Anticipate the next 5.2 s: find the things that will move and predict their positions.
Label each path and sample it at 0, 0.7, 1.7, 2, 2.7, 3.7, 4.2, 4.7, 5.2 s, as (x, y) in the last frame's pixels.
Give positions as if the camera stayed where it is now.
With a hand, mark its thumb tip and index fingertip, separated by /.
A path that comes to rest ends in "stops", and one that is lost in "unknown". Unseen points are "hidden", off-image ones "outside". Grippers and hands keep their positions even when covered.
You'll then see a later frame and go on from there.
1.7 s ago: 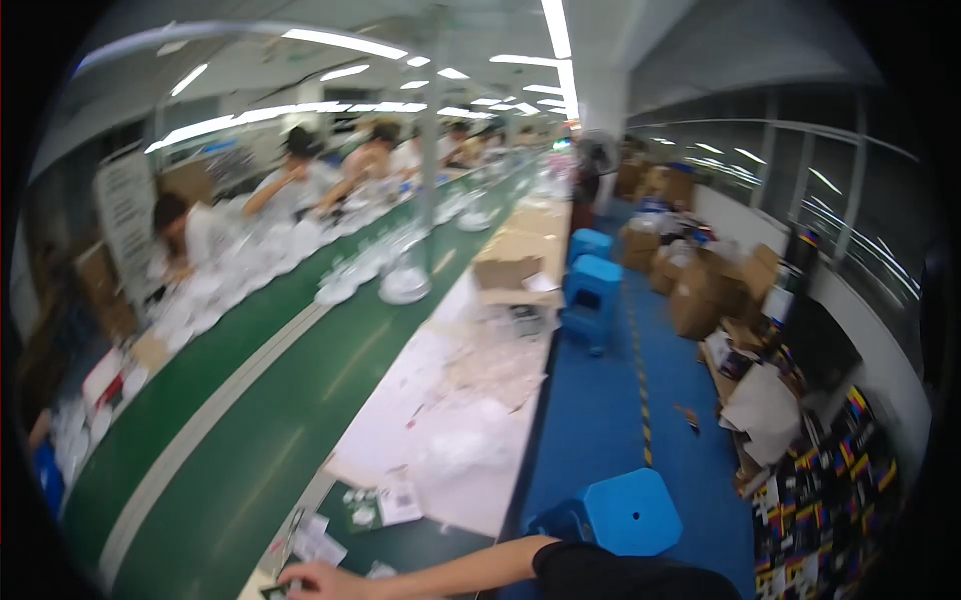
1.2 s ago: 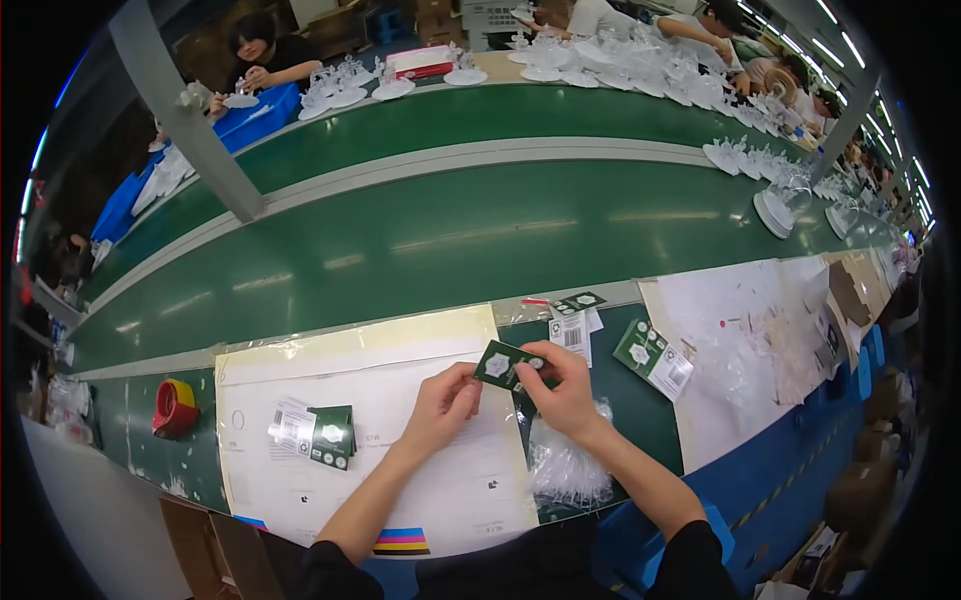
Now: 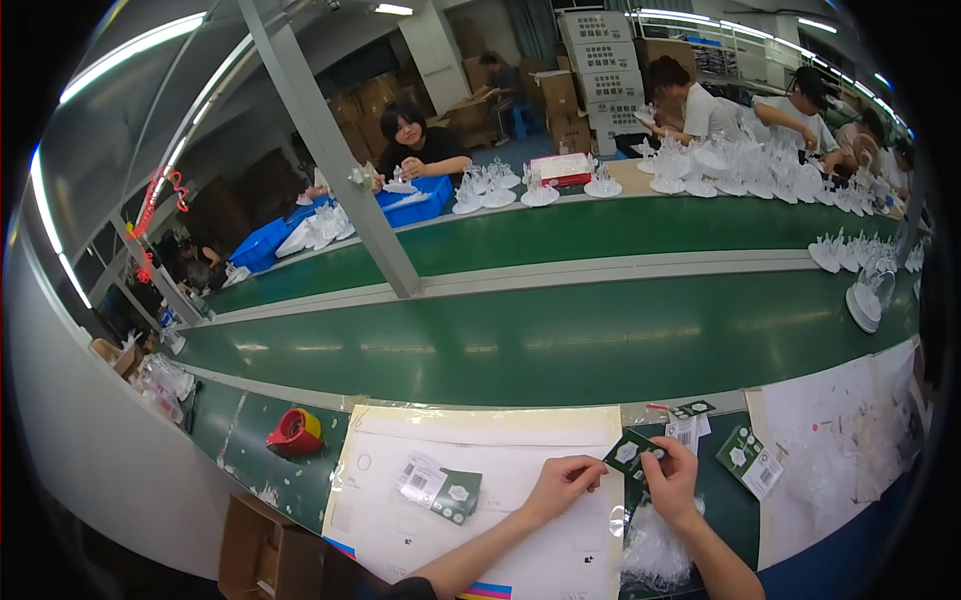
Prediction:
green and white folded hang tag: (632, 454) (631, 451) (632, 451) (633, 451) (617, 461) (639, 511) (785, 438) (844, 372) (856, 303)
left hand: (598, 469)/(604, 470) (597, 466)/(603, 458) (592, 463)/(601, 461) (593, 463)/(601, 460) (594, 465)/(593, 476) (603, 496)/(620, 482) (719, 396)/(737, 392) (815, 336)/(815, 341) (840, 267)/(838, 266)
right hand: (642, 456)/(645, 444) (639, 452)/(641, 441) (642, 453)/(643, 443) (642, 451)/(643, 442) (627, 462)/(628, 451) (640, 513)/(649, 468) (797, 427)/(790, 417) (850, 371)/(842, 364) (862, 306)/(859, 298)

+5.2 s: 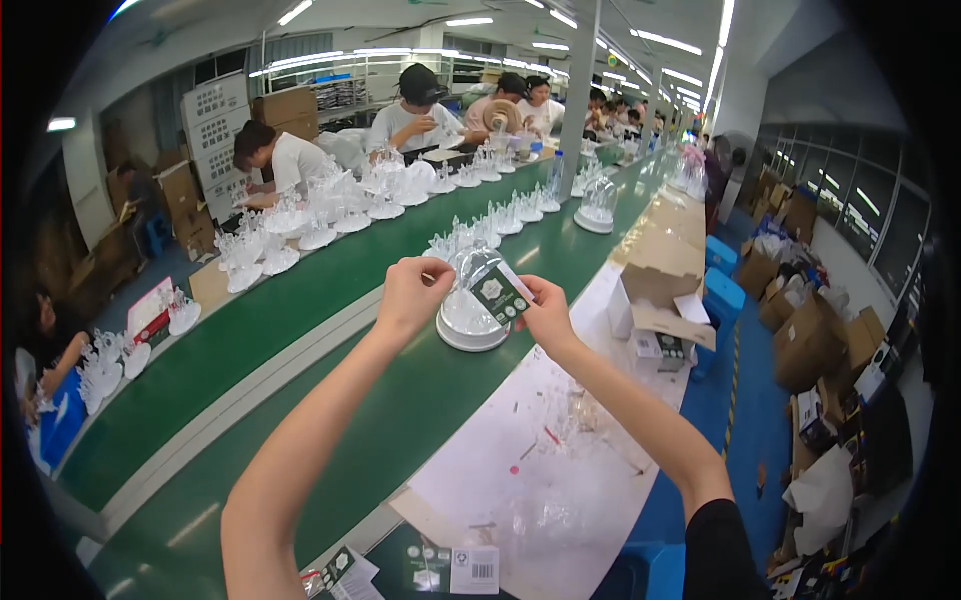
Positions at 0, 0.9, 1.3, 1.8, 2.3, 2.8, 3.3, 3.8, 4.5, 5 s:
green and white folded hang tag: (500, 291) (502, 256) (498, 258) (492, 251) (479, 259) (466, 279) (460, 288) (434, 292) (423, 317) (417, 319)
left hand: (451, 272)/(449, 272) (454, 246)/(453, 245) (449, 256)/(447, 253) (444, 253)/(442, 251) (436, 262)/(434, 261) (431, 275)/(426, 269) (424, 278)/(420, 275) (410, 278)/(408, 277) (403, 285)/(402, 287) (390, 289)/(392, 287)
right hand: (511, 290)/(504, 283) (516, 254)/(510, 251) (510, 256)/(506, 252) (510, 251)/(506, 245) (502, 259)/(498, 255) (498, 277)/(491, 271) (496, 293)/(488, 286) (444, 296)/(445, 273) (430, 258)/(442, 257) (405, 286)/(415, 286)

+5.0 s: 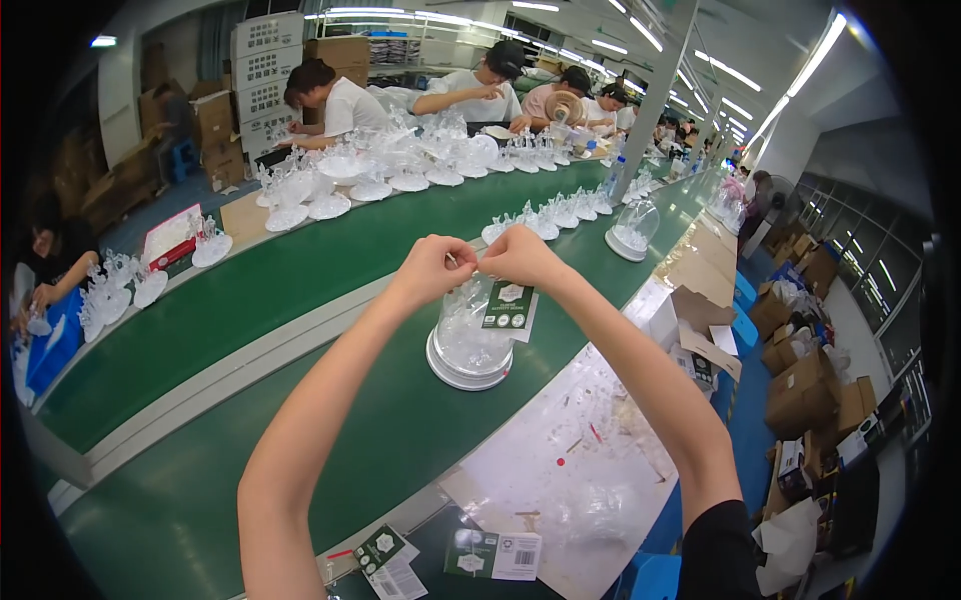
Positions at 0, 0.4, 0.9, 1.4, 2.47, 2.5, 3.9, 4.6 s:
green and white folded hang tag: (509, 307) (505, 313) (504, 316) (496, 322) (418, 333) stops
left hand: (471, 269)/(471, 267) (465, 280)/(466, 268) (460, 281)/(456, 274) (449, 279)/(443, 275) outside outside (406, 544)/(367, 502) (399, 543)/(370, 514)
right hand: (486, 269)/(492, 270) (475, 273)/(483, 275) (469, 275)/(479, 281) (468, 279)/(476, 286) outside outside (527, 585)/(524, 585) (395, 543)/(416, 541)

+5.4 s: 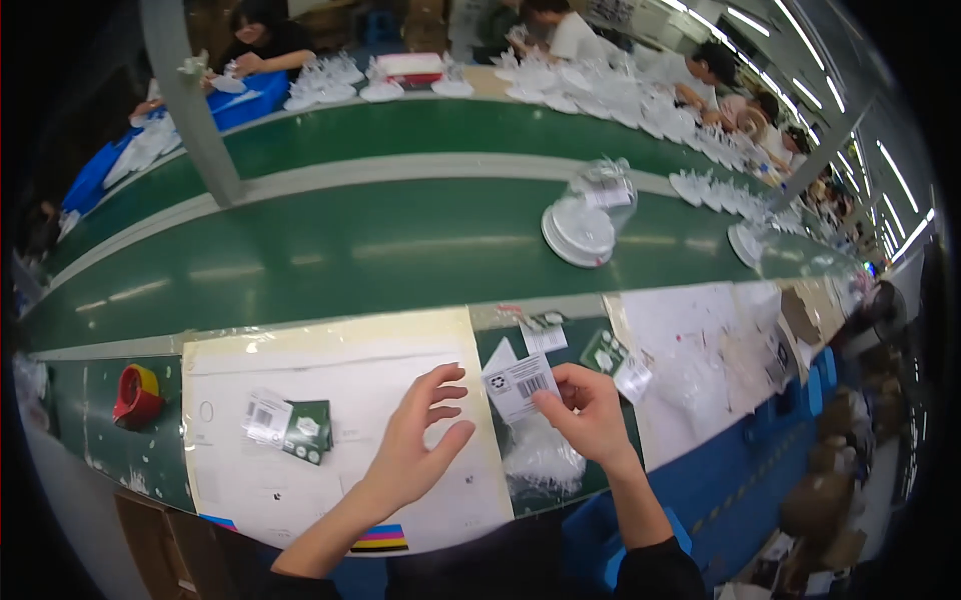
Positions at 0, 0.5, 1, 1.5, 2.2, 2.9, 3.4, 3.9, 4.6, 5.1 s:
green and white folded hang tag: (520, 382) (519, 461) (556, 489) (556, 474) (575, 514) (566, 509) (588, 506) (565, 520) (534, 414) (502, 391)
left hand: (469, 422)/(458, 363) (487, 475)/(491, 442) (477, 475)/(484, 467) (465, 463)/(469, 449) (537, 451)/(544, 435) (529, 479)/(529, 458) (541, 501)/(545, 469) (541, 513)/(549, 464) (529, 369)/(535, 356) (480, 345)/(486, 344)
right hand: (538, 399)/(535, 386) (536, 467)/(548, 419) (575, 498)/(566, 495) (549, 496)/(545, 481) (554, 507)/(557, 481) (553, 508)/(558, 492) (565, 507)/(570, 490) (573, 482)/(572, 474) (539, 355)/(539, 338) (500, 365)/(496, 341)

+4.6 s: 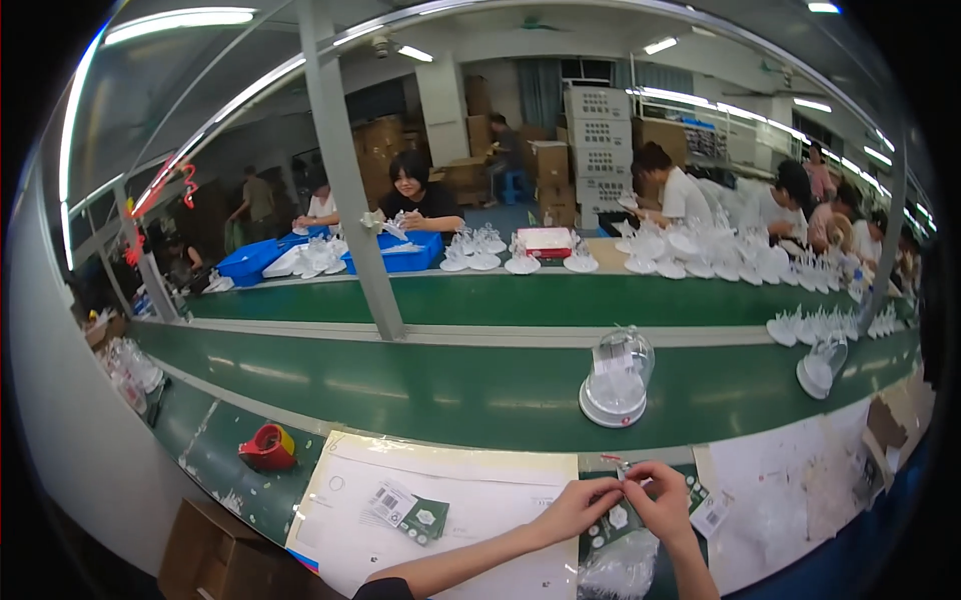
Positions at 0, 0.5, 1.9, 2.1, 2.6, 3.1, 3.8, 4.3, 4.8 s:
green and white folded hang tag: (610, 523) (586, 521) (595, 529) (587, 535) (587, 536) (603, 539) stops
left hand: (618, 501)/(625, 493) (584, 485)/(589, 486) (581, 488)/(584, 492) (584, 496)/(585, 498) (583, 496)/(583, 498) (597, 498)/(597, 500) stops
right hand: (625, 488)/(628, 476) (596, 500)/(597, 482) (597, 502)/(597, 497) (590, 508)/(590, 504) (593, 504)/(588, 504) (600, 509)/(599, 509) (605, 496)/(605, 492) stops

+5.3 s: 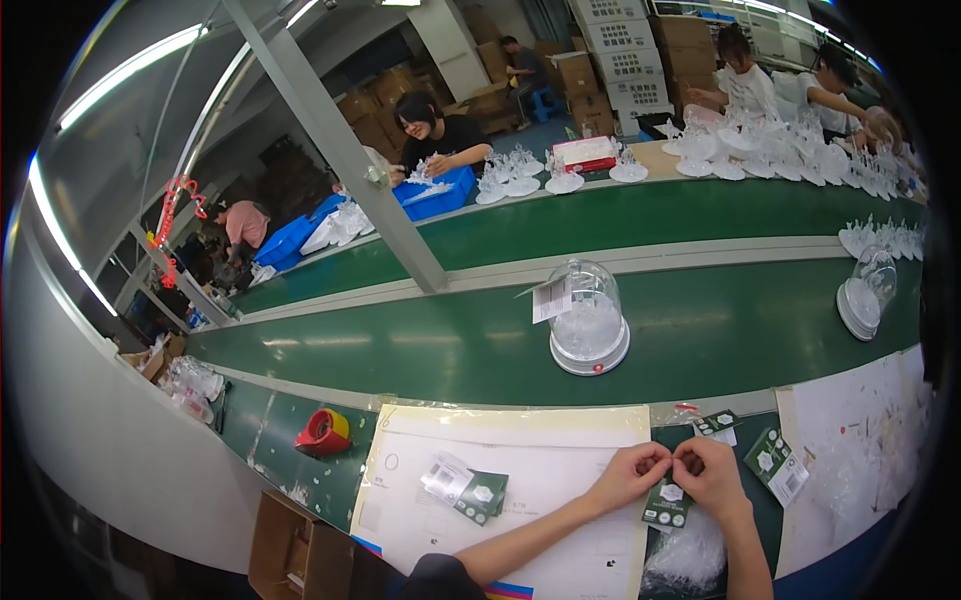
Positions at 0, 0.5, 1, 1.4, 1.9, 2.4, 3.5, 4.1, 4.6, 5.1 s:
green and white folded hang tag: (667, 502) (666, 511) (657, 509) (644, 502) (641, 504) (648, 505) (671, 506) (672, 501) (662, 501) (660, 500)
left hand: (665, 464)/(667, 464) (667, 470)/(669, 469) (665, 467)/(668, 466) (650, 462)/(652, 461) (645, 458)/(646, 459) (654, 464)/(655, 465) (677, 460)/(678, 456) (676, 457)/(671, 458) (669, 459)/(667, 458) (666, 458)/(666, 457)

